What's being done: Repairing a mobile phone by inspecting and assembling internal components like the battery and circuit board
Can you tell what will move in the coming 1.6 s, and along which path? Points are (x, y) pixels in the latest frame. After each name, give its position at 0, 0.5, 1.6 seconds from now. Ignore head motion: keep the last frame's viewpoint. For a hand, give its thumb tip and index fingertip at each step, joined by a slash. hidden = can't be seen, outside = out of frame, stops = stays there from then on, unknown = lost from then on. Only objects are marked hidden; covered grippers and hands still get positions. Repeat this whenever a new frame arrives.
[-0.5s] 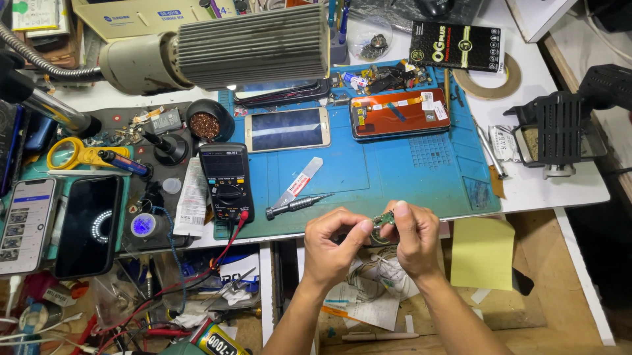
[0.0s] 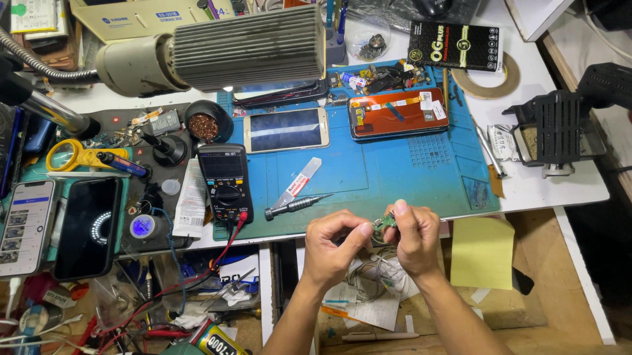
left hand: (372, 224)/(374, 234) (384, 238)/(385, 245) (390, 250)/(382, 236)

